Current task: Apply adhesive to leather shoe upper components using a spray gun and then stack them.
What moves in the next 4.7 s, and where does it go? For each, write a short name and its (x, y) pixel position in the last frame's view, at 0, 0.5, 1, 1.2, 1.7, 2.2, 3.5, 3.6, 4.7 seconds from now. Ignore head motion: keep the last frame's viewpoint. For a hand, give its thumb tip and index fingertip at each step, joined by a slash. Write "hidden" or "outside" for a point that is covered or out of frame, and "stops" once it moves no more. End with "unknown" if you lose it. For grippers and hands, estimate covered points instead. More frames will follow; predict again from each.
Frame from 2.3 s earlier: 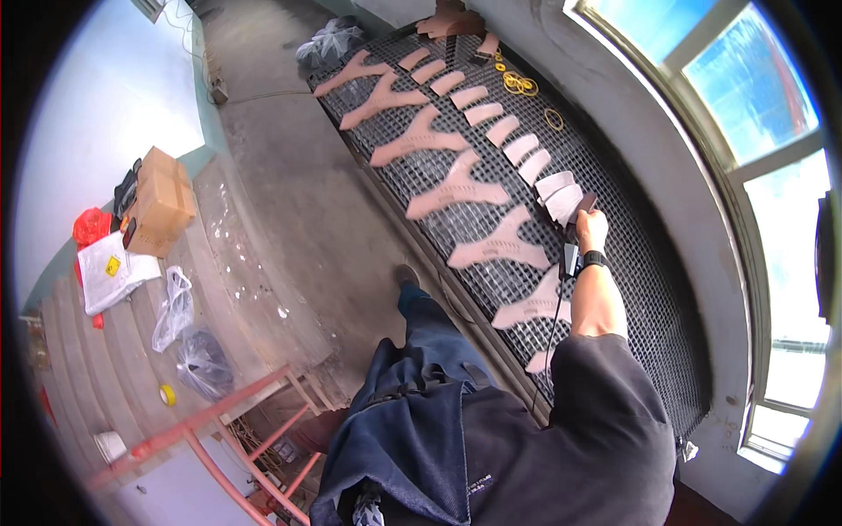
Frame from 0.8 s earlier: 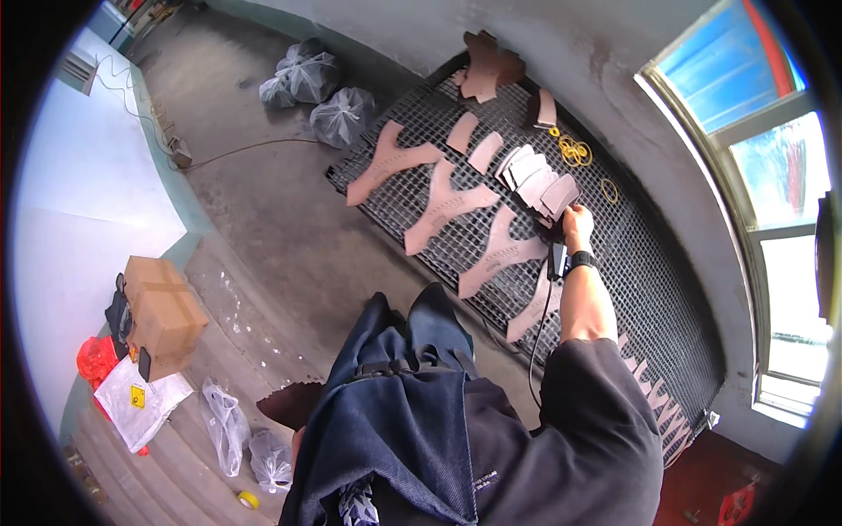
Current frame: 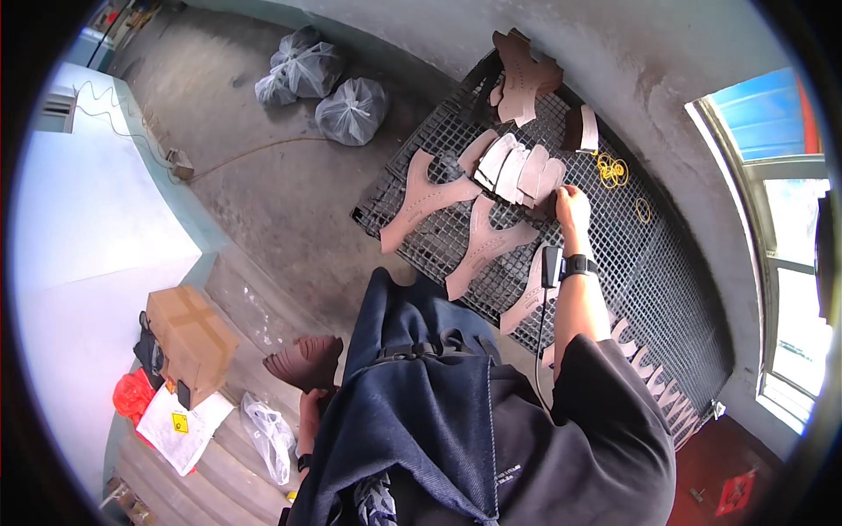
stack of Y-shaped leather pieces: (307, 364) (294, 270) (381, 243) (390, 255) (540, 265) (649, 264) stops
left hand: (321, 393)/(328, 385) (301, 308)/(317, 294) (385, 286)/(411, 259) (400, 301)/(421, 285) (459, 309)/(469, 278) (439, 217)/(438, 202) (497, 171)/(487, 142) (495, 169)/(486, 141) (500, 176)/(493, 148)
right hand: (559, 187)/(563, 186) (555, 216)/(557, 207) (411, 279)/(413, 261) (395, 295)/(395, 277) (534, 278)/(522, 275) (651, 265)/(636, 267) (523, 180)/(527, 179) (525, 180)/(528, 179) (508, 180)/(523, 178)

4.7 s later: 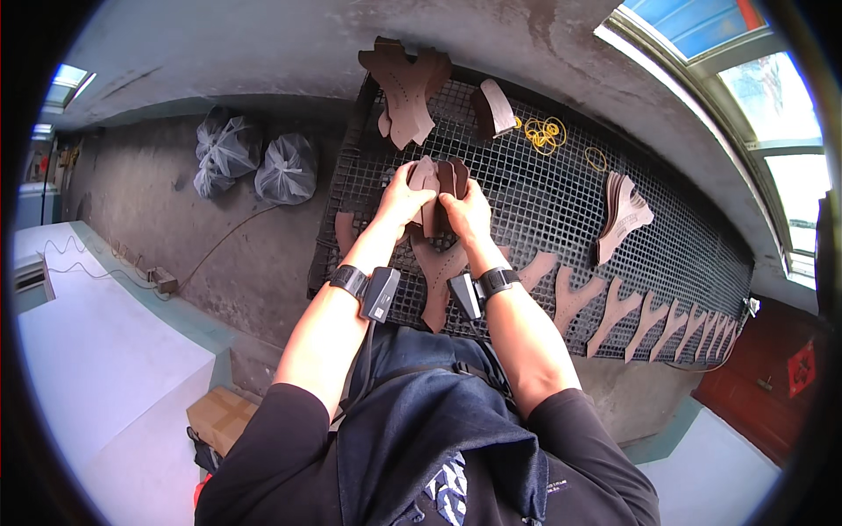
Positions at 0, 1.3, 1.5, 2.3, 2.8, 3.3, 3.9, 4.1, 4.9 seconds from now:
bunch of brown leather strips: (437, 188) (422, 204) (417, 207) (438, 231) (454, 251) (470, 252) (490, 243) (488, 248) (509, 248)
left hand: (432, 194)/(417, 166) (401, 205)/(402, 186) (393, 215)/(392, 195) (421, 213)/(434, 207) (420, 218)/(453, 223) (444, 216)/(465, 224) (464, 239)/(459, 231) (467, 240)/(463, 233) (431, 228)/(431, 222)
right hand: (443, 193)/(459, 182) (442, 206)/(462, 193) (440, 207)/(457, 189) (438, 230)/(447, 215) (444, 245)/(448, 224) (460, 250)/(457, 231) (483, 241)/(484, 219) (489, 237)/(475, 230) (518, 233)/(494, 223)

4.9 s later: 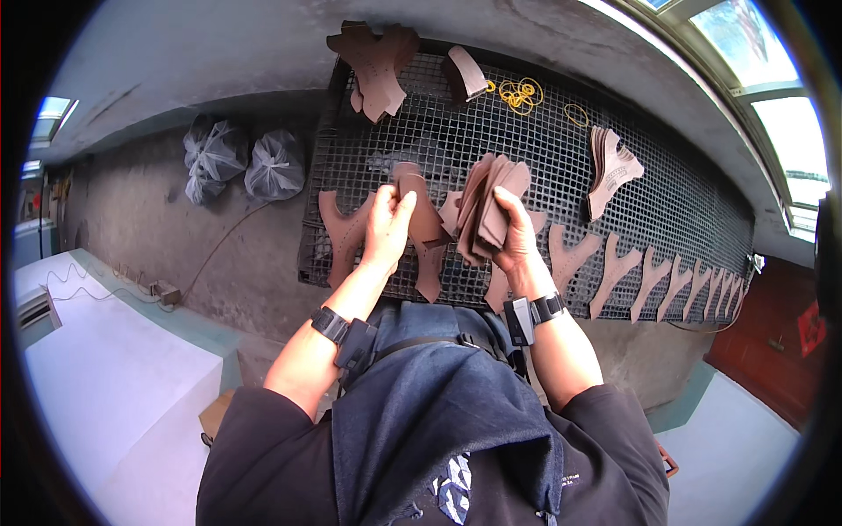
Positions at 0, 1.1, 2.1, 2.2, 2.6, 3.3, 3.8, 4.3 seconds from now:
bunch of brown leather strips: (491, 205) (476, 163) (447, 171) (447, 169) (430, 165) (430, 150) (428, 157) (495, 172)
left hand: (412, 195)/(412, 191) (461, 184)/(469, 135) (439, 193)/(443, 149) (438, 190)/(442, 144) (427, 184)/(427, 138) (417, 170)/(413, 124) (414, 175)/(413, 135) (455, 155)/(496, 136)
right hand: (499, 190)/(475, 184) (480, 180)/(497, 129) (464, 187)/(452, 149) (460, 184)/(455, 141) (445, 179)/(435, 139) (452, 168)/(448, 123) (443, 174)/(441, 131) (504, 148)/(483, 145)

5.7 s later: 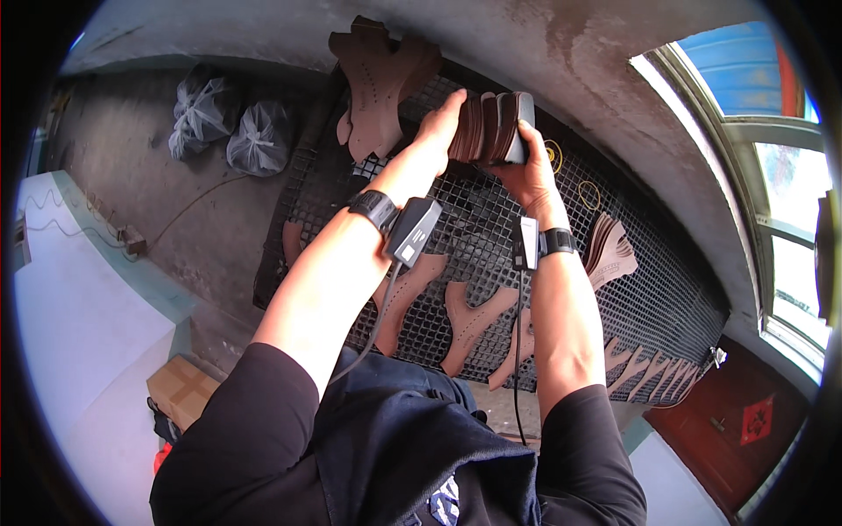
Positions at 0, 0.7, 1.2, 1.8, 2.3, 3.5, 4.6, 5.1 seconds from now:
bunch of brown leather strips: (507, 128) (439, 240) (389, 272) (384, 285) (367, 393) (364, 392) (370, 328) (402, 314)
left hand: (460, 94)/(463, 111) (405, 203)/(456, 210) (378, 273)/(416, 251) (374, 295)/(415, 250) unknown
right hand: (525, 120)/(500, 116) (425, 259)/(455, 198) (369, 298)/(426, 227) (405, 262)/(435, 219) (384, 380)/(364, 311) (383, 383)/(366, 330) (491, 256)/(458, 236) (399, 310)/(425, 247)

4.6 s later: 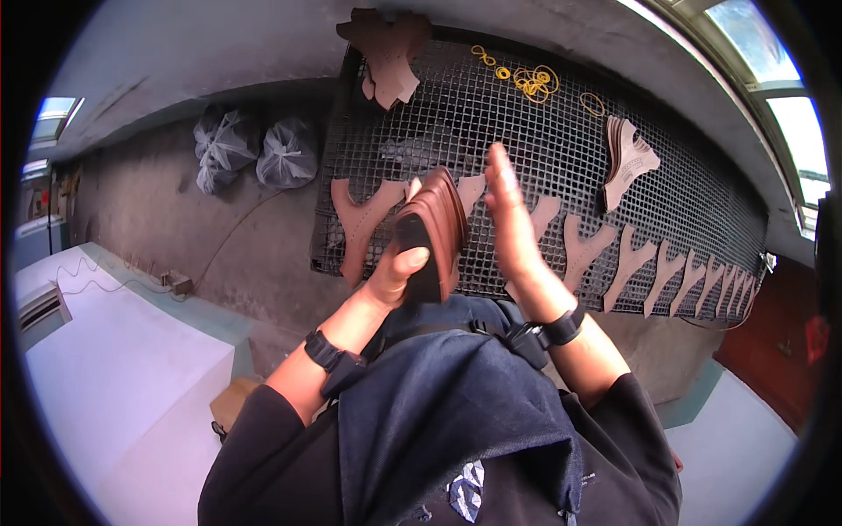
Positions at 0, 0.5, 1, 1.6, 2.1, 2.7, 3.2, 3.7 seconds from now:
bunch of brown leather strips: (433, 234) (461, 224) (474, 242) (480, 203) (402, 245) (401, 263) (391, 267) (403, 323)
yellow rubber band: (592, 104) (592, 104) (592, 104) (592, 104) (591, 104) (584, 119) (474, 265) (480, 296)
left hand: (421, 251)/(430, 192) (465, 223)/(445, 181) (480, 267)/(459, 208) (491, 234)/(478, 169) (403, 285)/(397, 232) (391, 314)/(392, 246) (352, 291)/(404, 236) (361, 370)/(417, 308)
right hand: (526, 148)/(495, 152) (457, 200)/(468, 165) (476, 212)/(478, 181) (514, 161)/(486, 142) (594, 113)/(597, 107) (593, 120)/(592, 124) (481, 267)/(479, 269) (523, 251)/(517, 267)

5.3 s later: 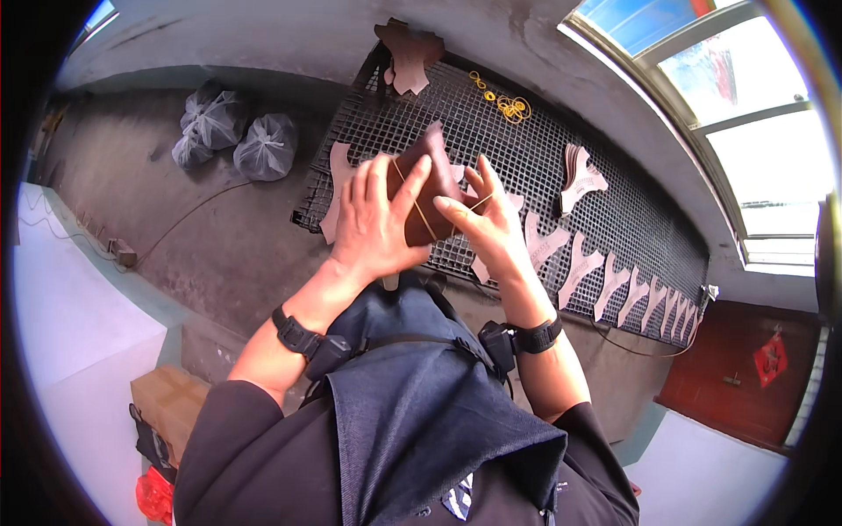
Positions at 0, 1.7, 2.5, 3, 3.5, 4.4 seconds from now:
bunch of brown leather strips: (424, 195) (460, 272) (437, 238) (425, 245) (439, 220) (457, 209)
yellow rubber band: (424, 217) (458, 271) (445, 229) (428, 247) hidden hidden
left hand: (420, 241)/(427, 161) (424, 313)/(475, 246) (429, 254)/(433, 216) (408, 260)/(437, 247) (419, 242)/(424, 188) (387, 200)/(408, 203)
right hand: (438, 206)/(482, 162) (462, 222)/(449, 231) (448, 267)/(457, 254) (469, 237)/(467, 232) (429, 232)/(465, 194) (456, 197)/(459, 172)

